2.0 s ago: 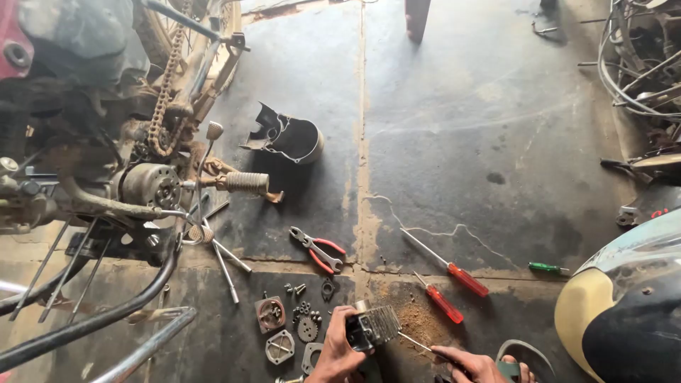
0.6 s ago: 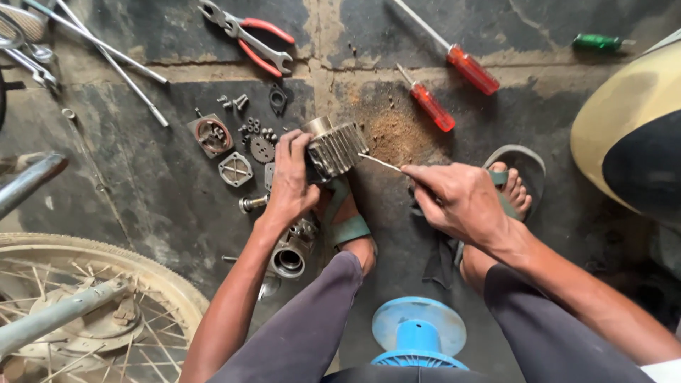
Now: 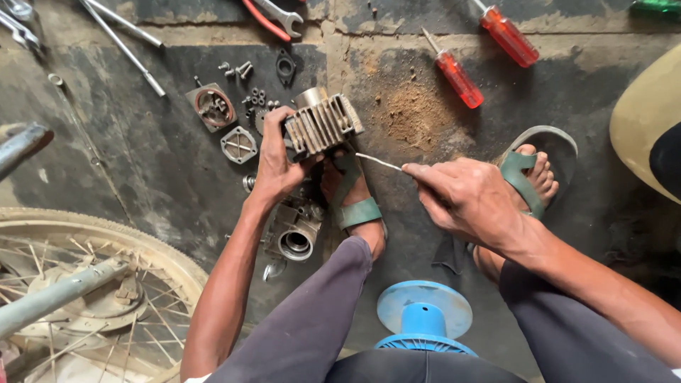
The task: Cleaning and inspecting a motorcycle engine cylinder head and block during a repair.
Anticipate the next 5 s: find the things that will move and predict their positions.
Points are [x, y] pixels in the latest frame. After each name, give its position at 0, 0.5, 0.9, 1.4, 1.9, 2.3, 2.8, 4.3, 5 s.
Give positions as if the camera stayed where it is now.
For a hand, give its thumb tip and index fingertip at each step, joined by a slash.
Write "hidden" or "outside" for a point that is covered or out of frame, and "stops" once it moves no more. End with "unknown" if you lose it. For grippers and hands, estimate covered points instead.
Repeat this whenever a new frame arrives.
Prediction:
thin metal scraping pick: [386, 164] [364, 158] [361, 158] [360, 159] [361, 158] [359, 157] [357, 156] [356, 153] [351, 143]
left hand: [321, 157]/[291, 113] [324, 157]/[294, 114] [325, 156]/[296, 114] [325, 156]/[295, 112] [322, 154]/[294, 111] [324, 155]/[296, 112] [324, 154]/[294, 111] [318, 151]/[296, 111] [300, 153]/[300, 110]
right hand: [420, 191]/[407, 171] [399, 190]/[377, 163] [395, 193]/[376, 163] [394, 195]/[376, 165] [392, 194]/[376, 165] [392, 195]/[374, 164] [385, 195]/[370, 164] [385, 184]/[370, 160] [367, 171]/[372, 164]

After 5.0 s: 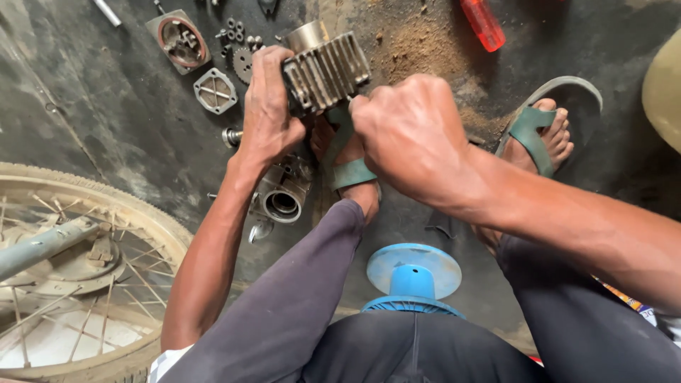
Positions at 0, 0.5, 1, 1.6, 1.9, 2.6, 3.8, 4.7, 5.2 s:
thin metal scraping pick: [350, 99] [365, 98] [363, 108] [354, 113] [356, 106] [351, 107] [347, 102] [347, 106] [349, 101]
left hand: [289, 108]/[287, 53] [318, 104]/[283, 48] [309, 103]/[286, 52] [312, 104]/[286, 56] [316, 105]/[281, 55] [318, 105]/[283, 55] [304, 105]/[286, 59] [320, 108]/[278, 60] [324, 106]/[289, 61]
right hand: [369, 135]/[376, 127] [400, 126]/[387, 105] [392, 136]/[384, 117] [381, 148]/[368, 117] [395, 147]/[373, 114] [378, 137]/[375, 119] [378, 126]/[378, 116] [383, 157]/[361, 118] [377, 135]/[376, 125]

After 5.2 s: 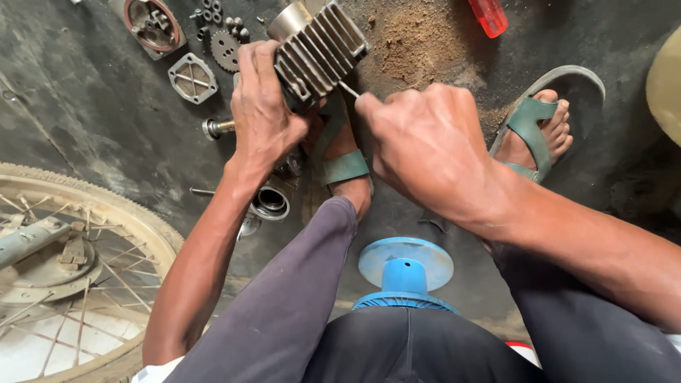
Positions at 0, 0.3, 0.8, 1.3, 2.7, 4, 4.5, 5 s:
finned metal engine cylinder block: [318, 53] [325, 46] [325, 49] [322, 37] [365, 248] [321, 51] stops
thin metal scraping pick: [351, 91] [354, 77] [371, 91] [361, 70] [391, 265] [367, 111] [356, 106] [344, 98]
left hand: [319, 93]/[279, 41] [308, 89]/[283, 36] [320, 91]/[285, 36] [304, 82]/[278, 21] [345, 280]/[339, 240] [300, 99]/[270, 32] [306, 100]/[270, 32] [296, 108]/[272, 33]
right hand: [382, 130]/[381, 119] [388, 115]/[361, 83] [402, 116]/[394, 99] [402, 105]/[390, 85] [416, 285]/[407, 263] [418, 165]/[393, 131] [407, 157]/[381, 123] [381, 135]/[373, 124]

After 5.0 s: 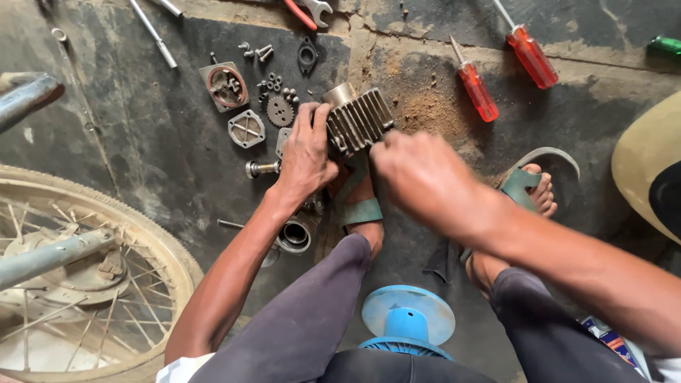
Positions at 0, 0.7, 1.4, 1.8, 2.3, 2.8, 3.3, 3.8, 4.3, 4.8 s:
finned metal engine cylinder block: [358, 120] [364, 126] [377, 123] [370, 112] [369, 110] [370, 107] [371, 109] [356, 110] [355, 116] [367, 119]
thin metal scraping pick: [372, 146] [390, 171] [401, 165] [408, 152] [433, 129] [400, 146] [404, 145] [432, 97] [390, 150] [386, 152]
left hand: [332, 156]/[327, 104] [329, 161]/[335, 112] [346, 140]/[349, 110] [332, 138]/[341, 99] [332, 141]/[338, 95] [332, 140]/[338, 98] [332, 138]/[340, 100] [316, 143]/[325, 101] [319, 142]/[325, 100] [330, 139]/[339, 104]
right hand: [395, 172]/[391, 164] [398, 188]/[385, 168] [423, 191]/[413, 170] [426, 162]/[416, 150] [464, 150]/[458, 138] [428, 164]/[422, 149] [429, 166]/[423, 153] [453, 116]/[453, 98] [417, 181]/[409, 158] [410, 180]/[413, 168]

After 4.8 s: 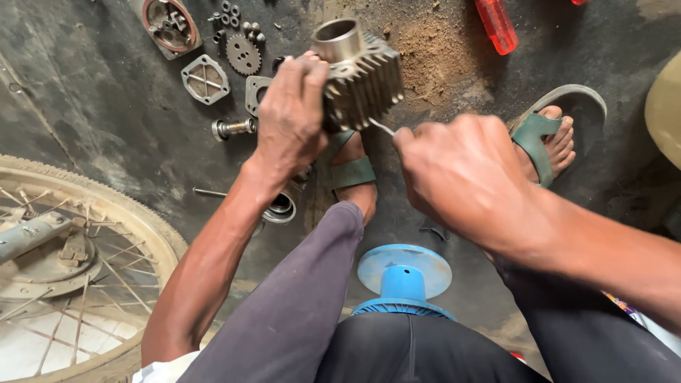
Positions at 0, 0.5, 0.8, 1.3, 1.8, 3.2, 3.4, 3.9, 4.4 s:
finned metal engine cylinder block: [358, 77] [376, 79] [375, 83] [373, 78] [373, 82] [386, 115] [385, 100] [364, 57] [367, 56]
thin metal scraping pick: [385, 129] [417, 132] [415, 137] [415, 137] [412, 133] [411, 160] [512, 48] [429, 105] [399, 104]
left hand: [311, 104]/[319, 60] [334, 105]/[341, 66] [335, 110]/[342, 68] [332, 109]/[340, 64] [333, 111]/[343, 65] [346, 143]/[362, 97] [370, 152]/[362, 83] [314, 96]/[329, 33] [320, 90]/[332, 31]
right hand: [416, 165]/[420, 149] [434, 147]/[428, 157] [436, 147]/[430, 154] [435, 152]/[437, 156] [434, 143]/[451, 140] [420, 171]/[418, 186] [532, 94]/[515, 119] [467, 156]/[450, 109] [428, 154]/[421, 109]

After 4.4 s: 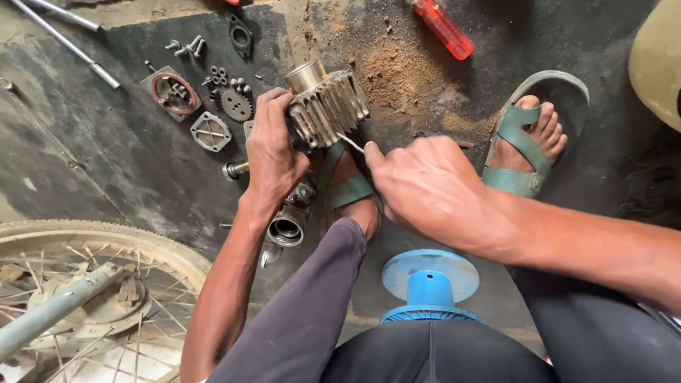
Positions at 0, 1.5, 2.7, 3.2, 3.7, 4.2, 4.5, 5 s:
finned metal engine cylinder block: [326, 105] [336, 107] [340, 110] [350, 123] [355, 128] stops
thin metal scraping pick: [355, 146] [372, 114] [360, 137] [373, 141] [381, 157] [378, 144] [376, 164] [373, 156]
left hand: [292, 142]/[288, 94] [301, 143]/[302, 96] [303, 137]/[306, 99] [335, 169]/[332, 116] [326, 146]/[333, 119] stops
right hand: [391, 186]/[376, 146] [413, 134]/[399, 113] [402, 156]/[373, 135] [405, 141]/[378, 129] [438, 174]/[405, 154] [419, 171]/[393, 149] [411, 195]/[389, 171] [407, 187]/[379, 167]

